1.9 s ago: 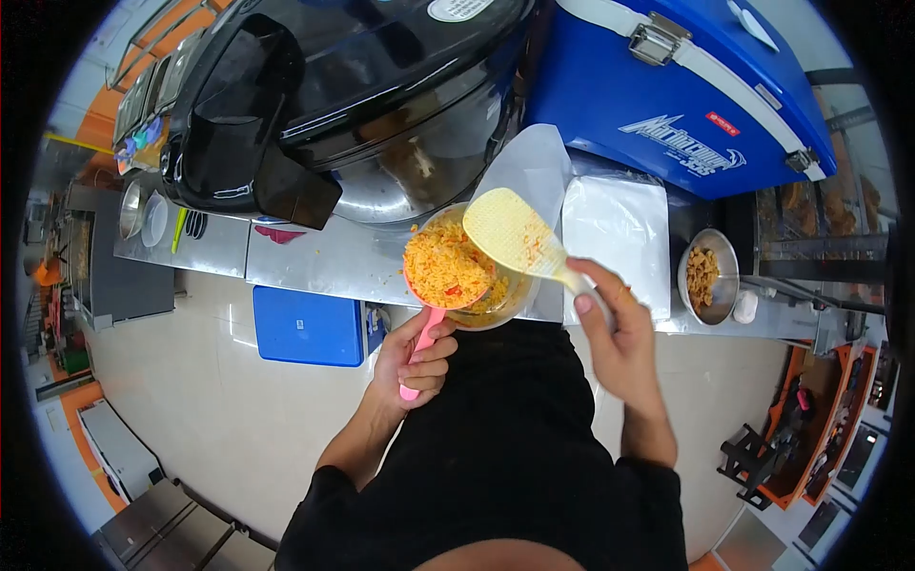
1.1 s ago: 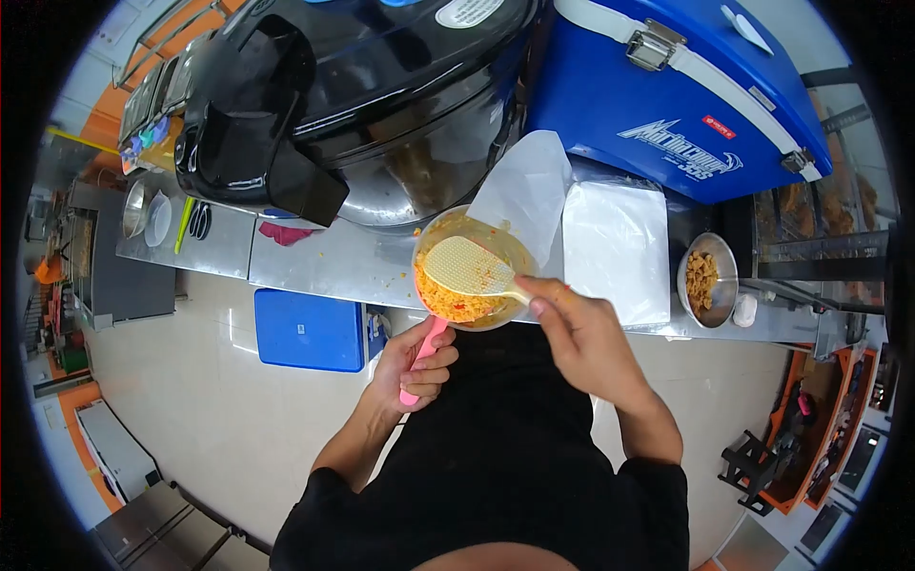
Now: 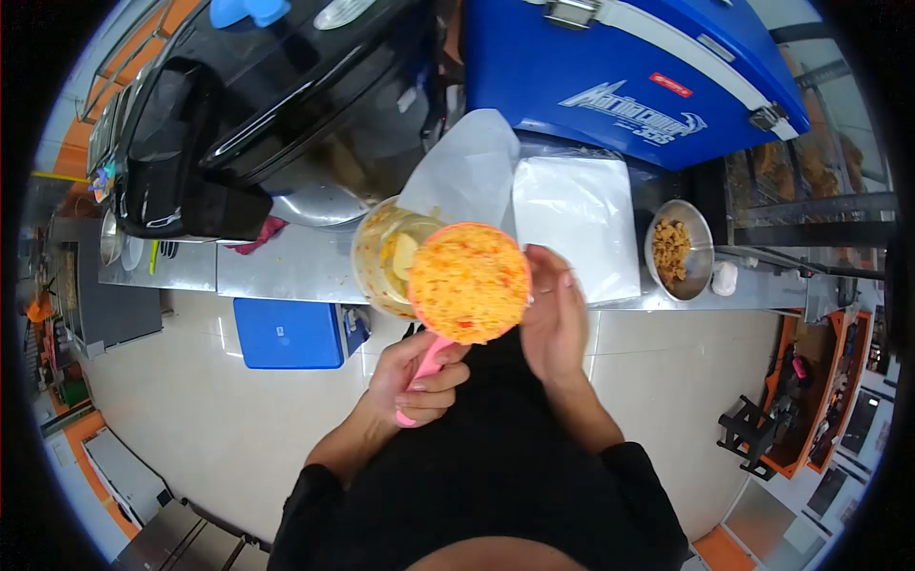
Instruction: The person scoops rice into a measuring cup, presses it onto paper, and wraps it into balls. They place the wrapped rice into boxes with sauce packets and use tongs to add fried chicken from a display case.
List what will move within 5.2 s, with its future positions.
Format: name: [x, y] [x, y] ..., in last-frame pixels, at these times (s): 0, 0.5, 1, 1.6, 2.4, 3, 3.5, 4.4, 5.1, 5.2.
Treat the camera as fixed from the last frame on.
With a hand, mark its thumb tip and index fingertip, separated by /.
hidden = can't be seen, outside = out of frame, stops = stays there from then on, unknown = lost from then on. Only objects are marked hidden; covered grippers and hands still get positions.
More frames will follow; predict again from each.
pink measuring cup: [467, 288] [623, 276] [664, 284] [664, 288] [639, 282] [647, 281] [650, 275] [568, 230] stops
white paper rice wrapper: [467, 171] [467, 171] [492, 189] [563, 230] [525, 257] [519, 257] [556, 238] [568, 235] stops
left hand: [434, 323]/[435, 358] [557, 289]/[542, 291] [493, 189]/[487, 151] [620, 293]/[620, 267] [587, 287]/[571, 245] [580, 267]/[556, 231] [607, 251]/[594, 214] [577, 325]/[577, 297] [563, 322]/[571, 297] [560, 321]/[568, 298]
right hand: [562, 271]/[526, 244] [673, 277]/[638, 255] [705, 291]/[682, 274] [706, 289]/[681, 274] [683, 282]/[653, 264] [684, 278]/[658, 261] [686, 273]/[660, 253] [566, 235]/[588, 209] [593, 259]/[612, 226] [598, 266]/[611, 234]

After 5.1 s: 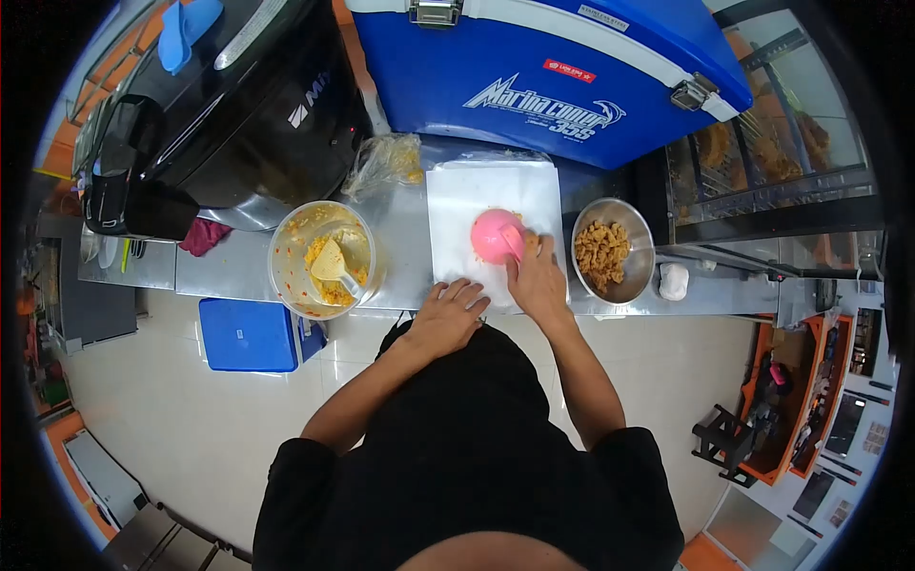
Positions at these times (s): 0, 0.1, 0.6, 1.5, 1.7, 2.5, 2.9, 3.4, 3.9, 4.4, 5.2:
pink measuring cup: [496, 236] [497, 236] [516, 215] [327, 253] stops
left hand: [476, 324]/[485, 299] [473, 323]/[482, 300] [461, 321]/[477, 303] [452, 307]/[468, 296] [454, 312]/[472, 304] [439, 277]/[443, 266] [438, 237]/[433, 243] [497, 294]/[497, 253] [506, 291]/[503, 250] [514, 280]/[511, 242] [519, 289]/[511, 256]
right hand: [506, 261]/[525, 225] [513, 267]/[526, 234] [538, 250]/[557, 217] [533, 314]/[536, 267] [545, 287]/[539, 244] [552, 296]/[548, 286] [555, 270]/[554, 263] [548, 268]/[562, 248] [511, 209]/[508, 197] [508, 219]/[503, 205] [515, 249]/[501, 227]

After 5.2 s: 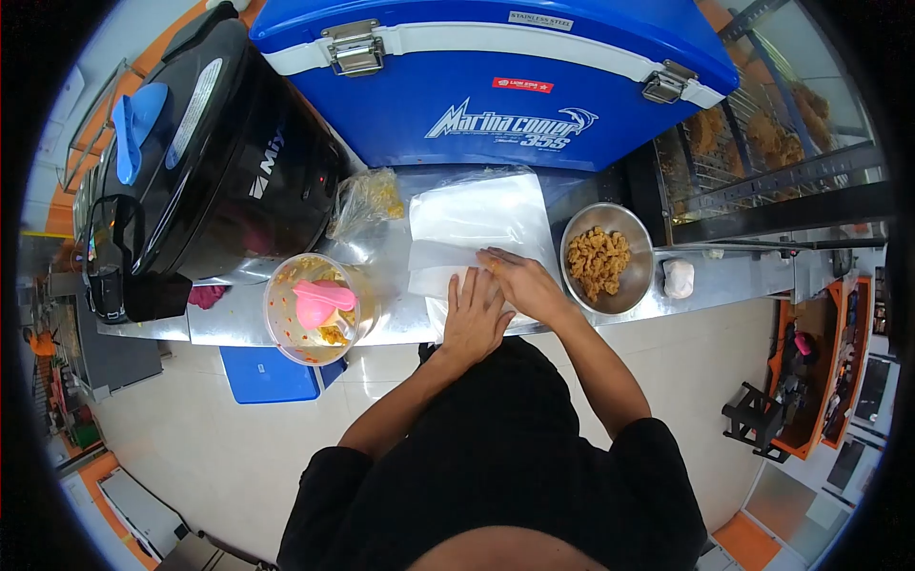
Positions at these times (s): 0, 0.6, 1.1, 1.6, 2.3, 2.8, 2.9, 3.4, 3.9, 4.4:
white paper rice wrapper: [469, 271] [472, 271] [481, 281] [483, 286] [483, 284] [484, 280] [485, 280] [483, 277] [483, 284] [483, 265]
left hand: [510, 314]/[499, 282] [484, 312]/[471, 284] [477, 310]/[471, 275] [470, 310]/[459, 267] [444, 298]/[451, 281] [449, 279]/[451, 270] [452, 278]/[454, 264] [451, 272]/[450, 264] [453, 294]/[458, 281] [460, 288]/[458, 275]
right hand: [500, 276]/[484, 254] [488, 296]/[479, 270] [489, 306]/[497, 268] [492, 314]/[513, 275] [519, 311]/[511, 297] [520, 287]/[517, 276] [522, 282]/[524, 267] [514, 288]/[512, 282] [505, 316]/[512, 292] [504, 283]/[505, 270]

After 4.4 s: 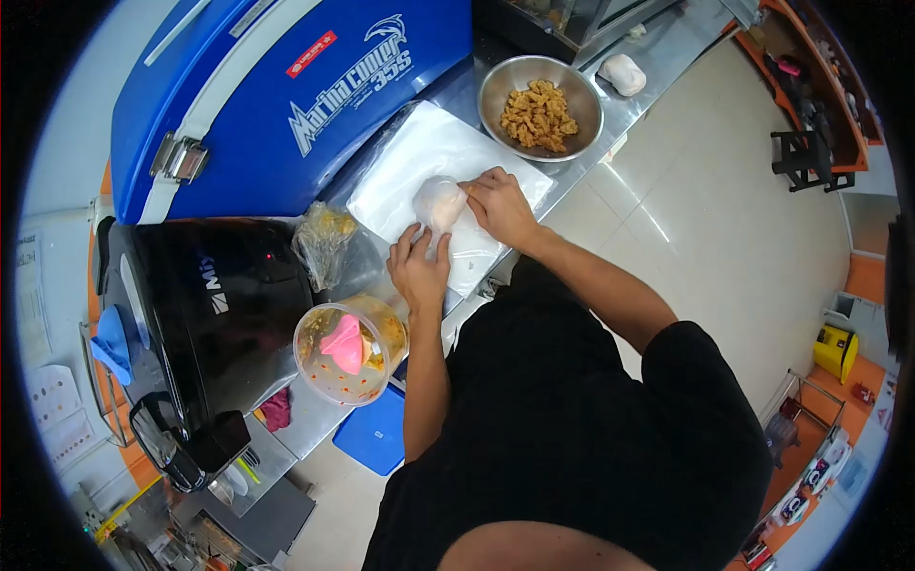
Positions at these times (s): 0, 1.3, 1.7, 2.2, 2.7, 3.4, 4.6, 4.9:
white paper rice wrapper: [440, 204] [558, 135] [668, 68] [656, 64] [690, 54] [740, 3] outside outside
wrapped rice ball: [622, 74] [622, 74] [622, 74] [624, 74] [677, 65] [731, 2] outside outside
left hand: [440, 238]/[429, 230] [547, 164]/[548, 147] [664, 77]/[671, 78] [652, 89]/[623, 50] [697, 74]/[678, 38] [738, 10]/outside [751, 60]/[740, 54] [765, 120]/[750, 117]
right hand: [469, 203]/[461, 192] [595, 94]/[567, 96] [689, 53]/[662, 48] [662, 54]/[654, 49] [698, 46]/[688, 41] outside [754, 24]/[744, 9] [781, 75]/[765, 57]

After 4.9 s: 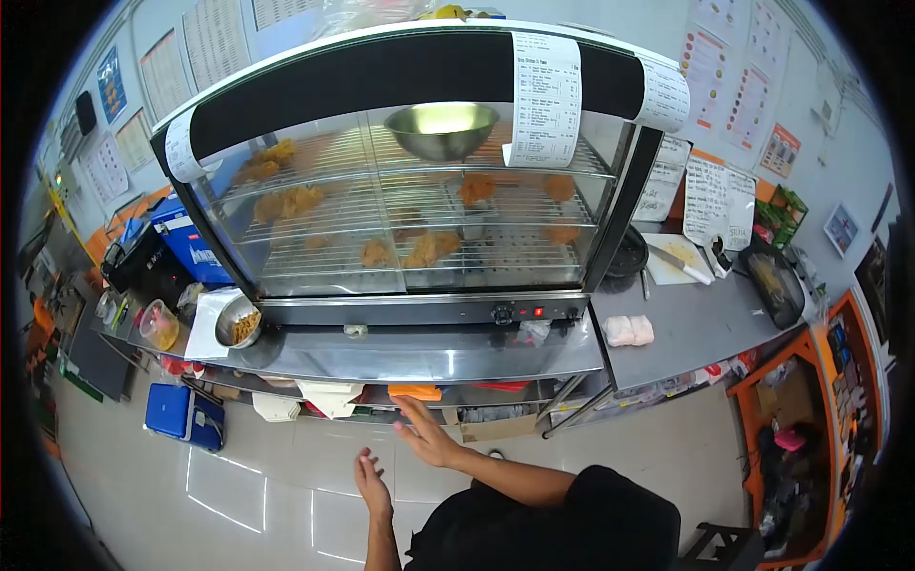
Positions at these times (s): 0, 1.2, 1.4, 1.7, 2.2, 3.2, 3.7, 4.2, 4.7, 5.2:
maroon cloth: [141, 316] [141, 316] [141, 316] [134, 312] [111, 302] [108, 294] [108, 308] hidden hidden hidden
left hand: [364, 457]/[368, 449] [191, 445]/[195, 444] [163, 422]/[166, 421] [115, 358]/[118, 359] [127, 315]/[131, 319] [135, 302]/[140, 302] [187, 405]/[191, 409] [272, 337]/[310, 346] [442, 166]/[434, 148] [489, 209]/[495, 198]
right hand: [397, 424]/[395, 396] [156, 396]/[158, 390] [127, 367]/[133, 358] [137, 318]/[144, 312] [124, 308]/[130, 327] [120, 341]/[120, 344] [185, 387]/[191, 381] [287, 365]/[338, 355] [522, 399]/[528, 397] [540, 420]/[537, 416]

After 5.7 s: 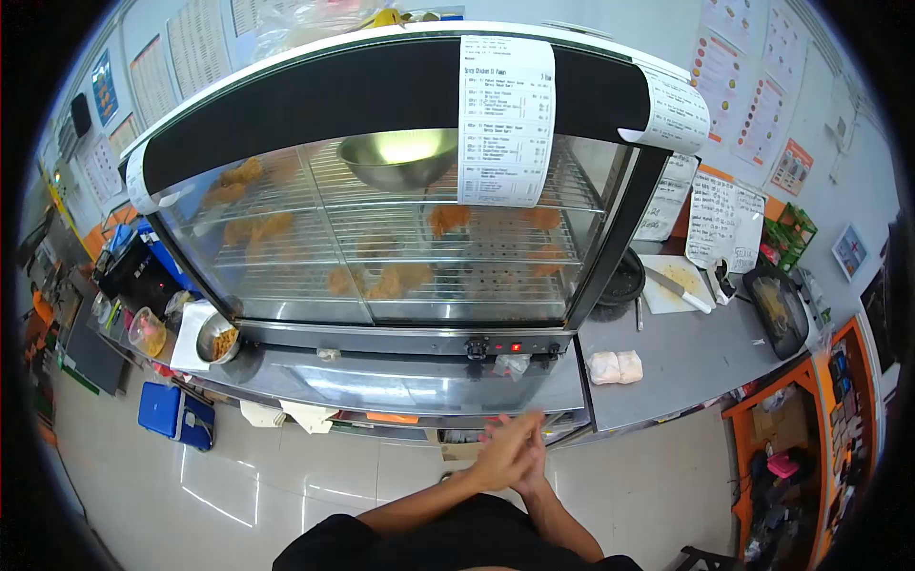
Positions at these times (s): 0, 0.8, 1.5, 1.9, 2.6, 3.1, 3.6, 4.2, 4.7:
flat white and red takeaway box: hidden hidden hidden hidden [311, 413] [311, 413] [318, 417] [323, 418] [334, 466]
left hand: [535, 448]/[538, 418] [405, 321]/[394, 286] unknown
right hand: [539, 425]/[506, 416] [491, 423]/[473, 419] [507, 436]/[494, 438] [496, 476]/[505, 486] [448, 461]/[448, 459] [320, 422]/[320, 419] [324, 407]/[325, 405] [320, 429]/[321, 429] [337, 479]/[338, 477]

